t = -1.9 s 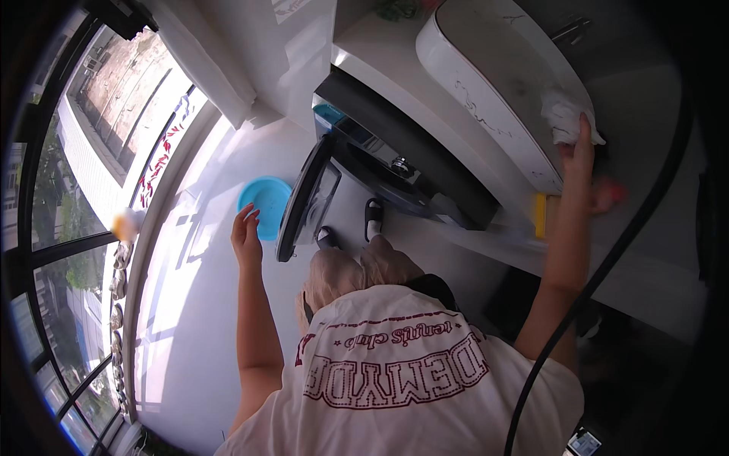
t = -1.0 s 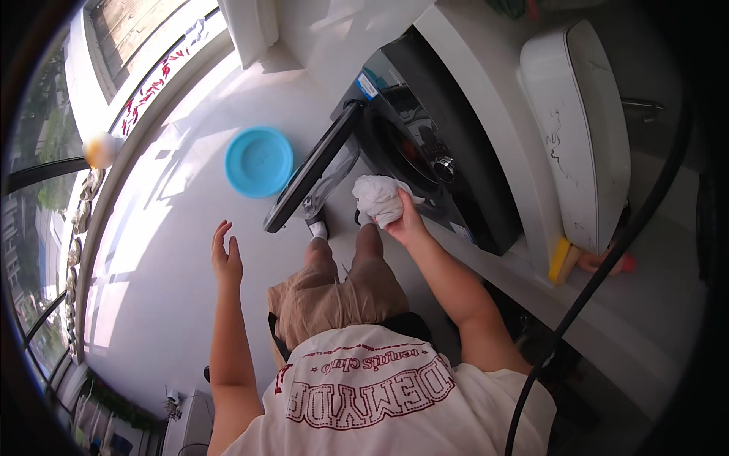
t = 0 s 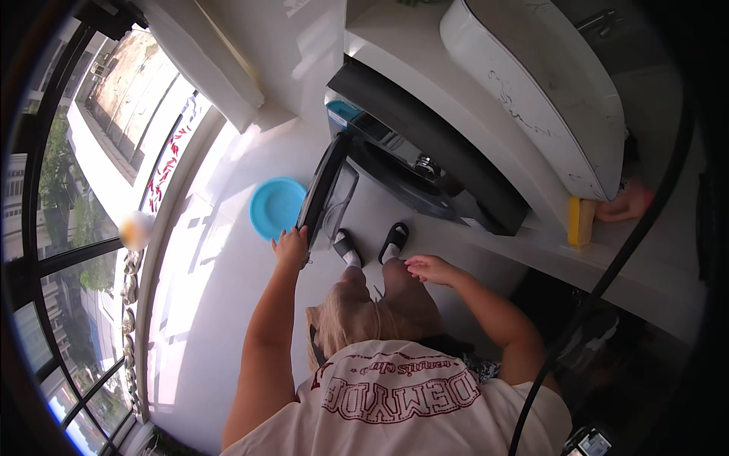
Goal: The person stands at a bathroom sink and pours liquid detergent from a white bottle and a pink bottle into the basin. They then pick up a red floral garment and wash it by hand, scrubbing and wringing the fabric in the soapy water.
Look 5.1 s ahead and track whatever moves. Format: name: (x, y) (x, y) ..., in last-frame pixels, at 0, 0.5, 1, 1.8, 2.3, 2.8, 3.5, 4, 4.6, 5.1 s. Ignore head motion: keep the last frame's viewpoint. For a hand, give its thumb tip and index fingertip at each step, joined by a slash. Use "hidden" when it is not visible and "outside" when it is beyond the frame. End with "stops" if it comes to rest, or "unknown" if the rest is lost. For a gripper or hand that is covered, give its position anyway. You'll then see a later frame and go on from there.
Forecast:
washing machine door: (325, 196) (335, 200) (368, 198) (412, 187) stops
washing machine dial: (427, 165) (427, 165) (427, 165) (427, 165) (427, 165) (427, 165) (427, 165) (427, 165) (403, 162) (405, 162)
left hand: (304, 227)/(296, 233) (325, 231)/(316, 237) (368, 239)/(370, 235) (392, 20)/(398, 0) (421, 3)/outside (411, 4)/outside (414, 2)/outside (407, 148)/(402, 161) (400, 151)/(406, 163) (405, 152)/(406, 157)
right hand: (409, 269)/(404, 266) (456, 271)/(451, 269) (472, 287)/(468, 284) (467, 255)/(462, 251) (474, 256)/(471, 253) (481, 249)/(476, 249) (441, 224)/(440, 228) (420, 219)/(416, 222) (432, 289)/(427, 285) (435, 291)/(435, 285)

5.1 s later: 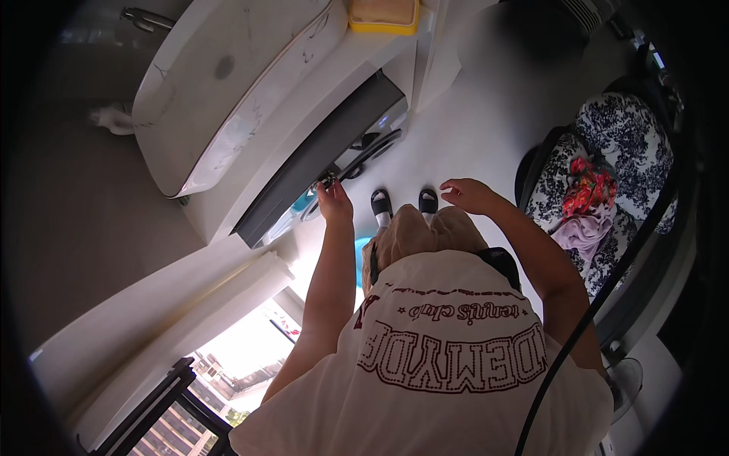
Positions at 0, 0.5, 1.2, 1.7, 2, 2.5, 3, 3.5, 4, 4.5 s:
left hand: (317, 184)/(323, 180) (317, 186)/(325, 184) (314, 183)/(331, 181) (314, 183)/(329, 181) (317, 181)/(326, 179) (318, 179)/(325, 178) (316, 180)/(326, 181) (317, 177)/(324, 174) (327, 215)/(327, 213) (299, 269)/(297, 264)

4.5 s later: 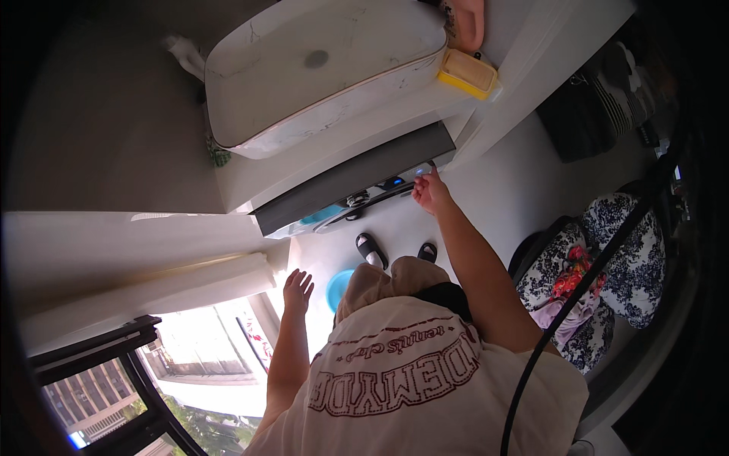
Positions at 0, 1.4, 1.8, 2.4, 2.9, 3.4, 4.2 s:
green patterned cloth: (218, 153) (230, 156) (379, 143) (378, 141) (271, 182) (237, 142) (373, 144)
left hand: (299, 273)/(298, 268) (205, 166)/(206, 157) (305, 173)/(321, 154) (263, 207)/(270, 197) (244, 241)/(251, 231) (236, 258)/(242, 249) (265, 218)/(276, 208)
right hand: (422, 175)/(428, 162) (228, 159)/(226, 148) (393, 116)/(371, 124) (379, 147)/(386, 114) (267, 206)/(265, 165) (227, 148)/(224, 128) (381, 156)/(372, 137)

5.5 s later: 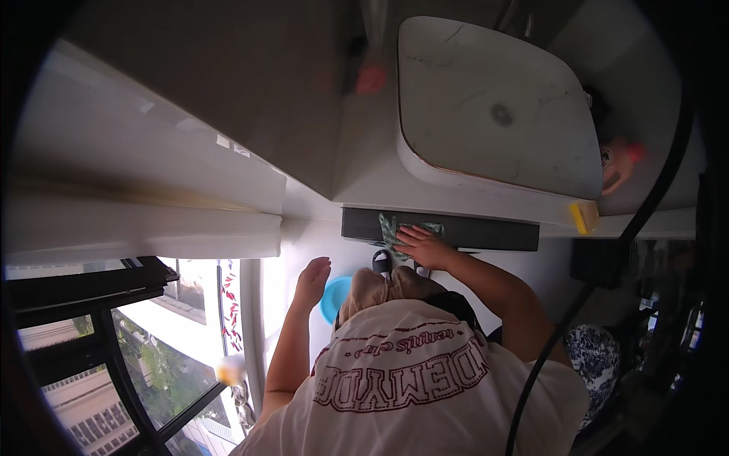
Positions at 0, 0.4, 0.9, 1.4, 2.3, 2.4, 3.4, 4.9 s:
green patterned cloth: (401, 234) (468, 251) (363, 155) (364, 169) stops
white detergent bottle: (375, 21) (375, 21) (375, 21) (375, 21) (354, 9) (353, 8) (486, 39) (492, 46)
clear bottle cap: outside outside outside outside outside outside outside (563, 115)
left hand: (328, 268)/(328, 261) (384, 255)/(386, 229) (360, 172)/(349, 141) (363, 57)/(340, 43) (353, 17)/(341, 25) (352, 14)/(342, 21) (473, 31)/(457, 35) (513, 96)/(516, 98)
right hand: (411, 252)/(396, 245) (469, 250)/(465, 241) (418, 264)/(412, 232) (534, 218)/(529, 203) (534, 188)/(537, 172) (534, 186)/(537, 171) (535, 178)/(534, 170) (559, 120)/(564, 103)

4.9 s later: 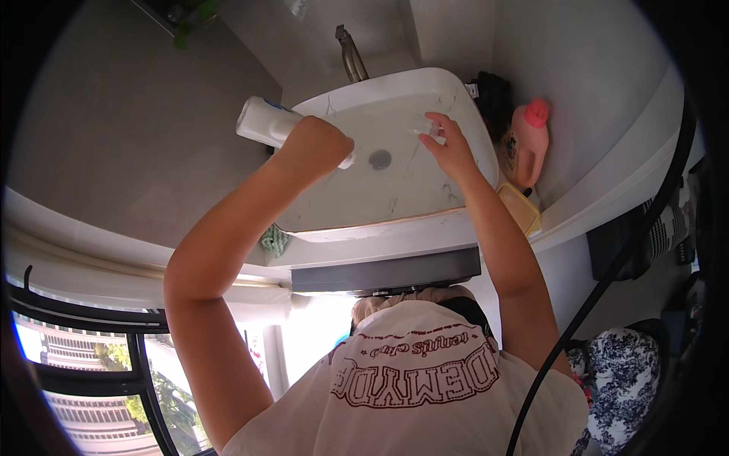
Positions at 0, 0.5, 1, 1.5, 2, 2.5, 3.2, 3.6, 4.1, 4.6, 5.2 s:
white detergent bottle: (287, 130) (315, 148) (342, 167) (344, 158) (312, 142) (316, 148) (296, 143) (299, 134) (292, 155) (330, 173) (350, 176)
left hand: (323, 155)/(326, 156) (350, 174)/(350, 166) (379, 176)/(374, 161) (333, 150)/(330, 144) (284, 143)/(287, 149) (286, 147)/(291, 152) (339, 164)/(330, 155) (344, 164)/(342, 155) (340, 170)/(336, 157) (367, 172)/(360, 158) (383, 170)/(378, 155)
right hand: (422, 138)/(427, 116) (422, 137)/(428, 116) (424, 137)/(431, 116) (430, 130)/(441, 110) stops

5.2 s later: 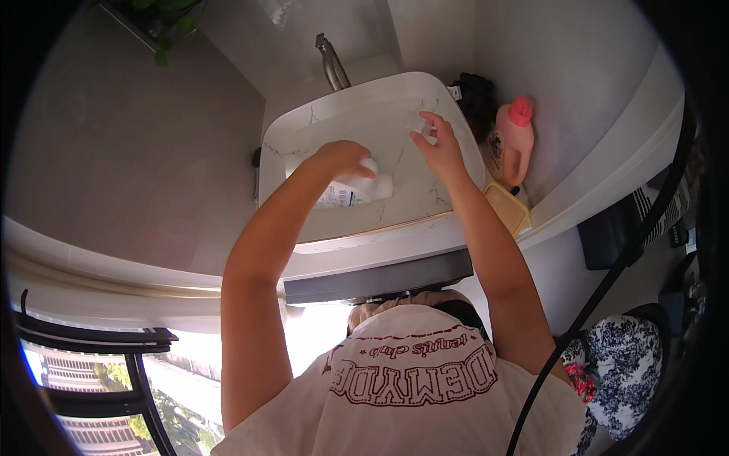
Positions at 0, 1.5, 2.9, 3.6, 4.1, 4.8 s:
white detergent bottle: (336, 186) (303, 164) (283, 176) (253, 164) (249, 185) (293, 197)
clear bottle cap: (421, 129) (425, 117) (429, 125) (429, 126) (423, 128) (361, 147)
left hand: (369, 178)/(363, 163) (275, 165)/(279, 172) (321, 156)/(311, 143) (323, 167)/(315, 154) (315, 190)/(306, 178) (303, 173)/(298, 163)
right hand: (413, 136)/(421, 115) (422, 129)/(432, 111) (419, 130)/(427, 111) (417, 131)/(426, 112) (413, 136)/(421, 115) (373, 154)/(363, 128)

